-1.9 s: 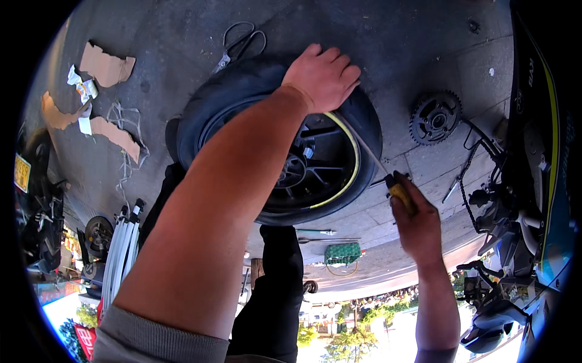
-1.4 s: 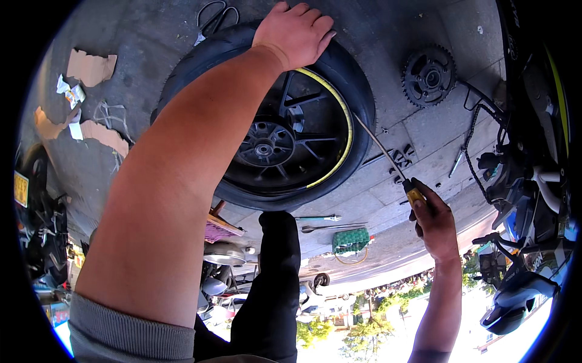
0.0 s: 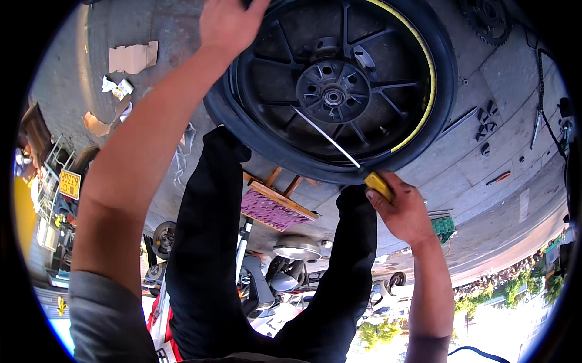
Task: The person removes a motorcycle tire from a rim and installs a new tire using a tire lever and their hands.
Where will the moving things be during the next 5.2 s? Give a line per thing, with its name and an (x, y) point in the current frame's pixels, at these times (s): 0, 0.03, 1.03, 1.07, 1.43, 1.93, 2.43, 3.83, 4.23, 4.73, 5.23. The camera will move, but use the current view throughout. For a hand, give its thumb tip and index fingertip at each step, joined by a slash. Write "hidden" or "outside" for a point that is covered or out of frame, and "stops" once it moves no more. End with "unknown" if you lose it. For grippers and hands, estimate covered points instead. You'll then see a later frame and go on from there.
black motorcycle wheel with tire and yellow rim stripe: (333, 83) (332, 85) (344, 66) (346, 67) (336, 57) (331, 54) (336, 51) (329, 49) (312, 43) (322, 47) (327, 48)
long yellow-handled screwdriver: (350, 158) (352, 158) (371, 129) (372, 127) (327, 94) (336, 71) (318, 72) (213, 132) (233, 141) (253, 151) (326, 113)
left hand: outside (254, 6)/(220, 2) (244, 25)/(211, 33) (246, 26)/(212, 33) (248, 29)/(218, 40) (249, 29)/(220, 38) (246, 30)/(218, 41) (247, 33)/(215, 25) (251, 32)/(218, 19) (247, 30)/(216, 20) (245, 30)/(215, 22)
right hand: (373, 196)/(381, 177) (374, 193)/(382, 175) (389, 165)/(395, 144) (391, 164)/(397, 143) (362, 126)/(364, 99) (374, 91)/(369, 68) (353, 86)/(349, 70) (175, 167)/(189, 151) (183, 208)/(195, 180) (237, 194)/(249, 169) (359, 135)/(349, 110)

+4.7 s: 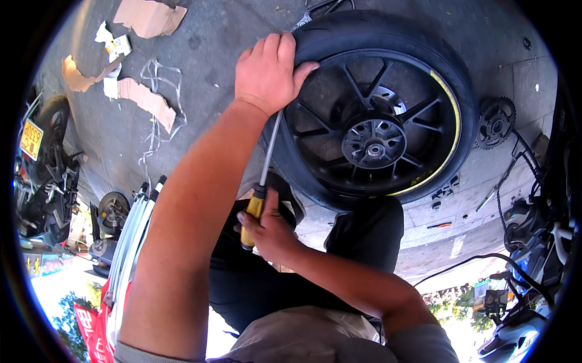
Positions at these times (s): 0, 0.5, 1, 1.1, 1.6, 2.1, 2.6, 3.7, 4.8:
long yellow-handled screwdriver: (265, 176) (342, 168) (346, 141) (346, 139) (326, 182) (282, 195) (270, 185) (262, 178) (374, 192)
right hand: (242, 213)/(255, 190) (362, 197)/(361, 173) (371, 160)/(368, 144) (371, 157)/(369, 143) (332, 208)/(326, 181) (270, 215)/(284, 193) (252, 215)/(271, 194) (238, 215)/(258, 191) (371, 258)/(387, 223)

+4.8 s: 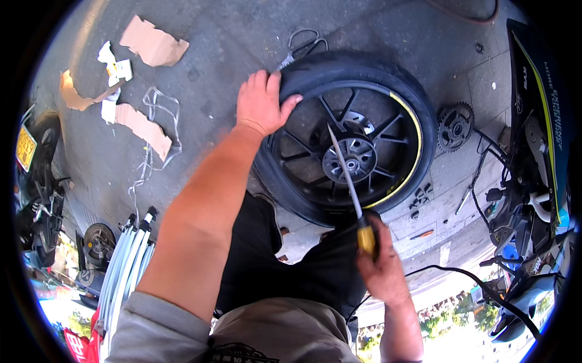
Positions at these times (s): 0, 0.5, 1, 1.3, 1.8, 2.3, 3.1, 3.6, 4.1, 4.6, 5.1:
black motorcycle wheel with tire and yellow rim stripe: (347, 148) (348, 145) (345, 139) (347, 144) (343, 139) (341, 136) (343, 125) (346, 139) (345, 133) (350, 135) (351, 129)
long yellow-handled screwdriver: (354, 195) (352, 138) (349, 120) (353, 116) (338, 130) (337, 128) (333, 110) (365, 123) (355, 113) (352, 119) (391, 117)
left hand: (299, 98)/(280, 72) (297, 98)/(282, 71) (302, 108)/(285, 77) (296, 85)/(277, 73) (281, 77)/(274, 81) (281, 80)/(274, 84) (281, 84)/(273, 86) (277, 76)/(270, 80) (277, 81)/(270, 85) (323, 47)/(311, 53) (321, 54)/(312, 59)
right hand: (360, 252)/(368, 219) (369, 190)/(371, 153) (370, 168)/(368, 130) (372, 159)/(373, 127) (368, 198)/(364, 151) (369, 192)/(361, 143) (361, 160)/(353, 120) (389, 178)/(391, 140) (373, 164)/(373, 128) (363, 174)/(367, 141) (410, 167)/(408, 131)

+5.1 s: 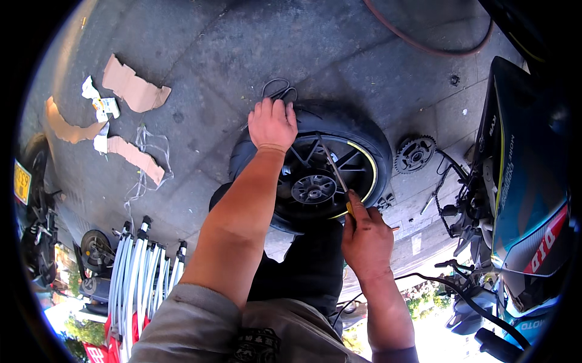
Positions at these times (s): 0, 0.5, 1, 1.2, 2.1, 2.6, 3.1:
long yellow-handled screwdriver: (340, 180) (345, 165) (391, 202) (385, 199) (375, 237) (372, 226) (359, 247)
left hand: (291, 106)/(282, 111) (288, 109)/(281, 106) (283, 101)/(277, 99) (282, 103)/(275, 101) (278, 94)/(270, 92) (272, 94)/(263, 93) (281, 90)/(270, 88)
right hand: (349, 218)/(352, 192) (356, 197)/(355, 172) (396, 231)/(401, 212) (390, 224)/(394, 207) (376, 257)/(380, 247) (374, 243)/(379, 232) (362, 266)/(365, 255)

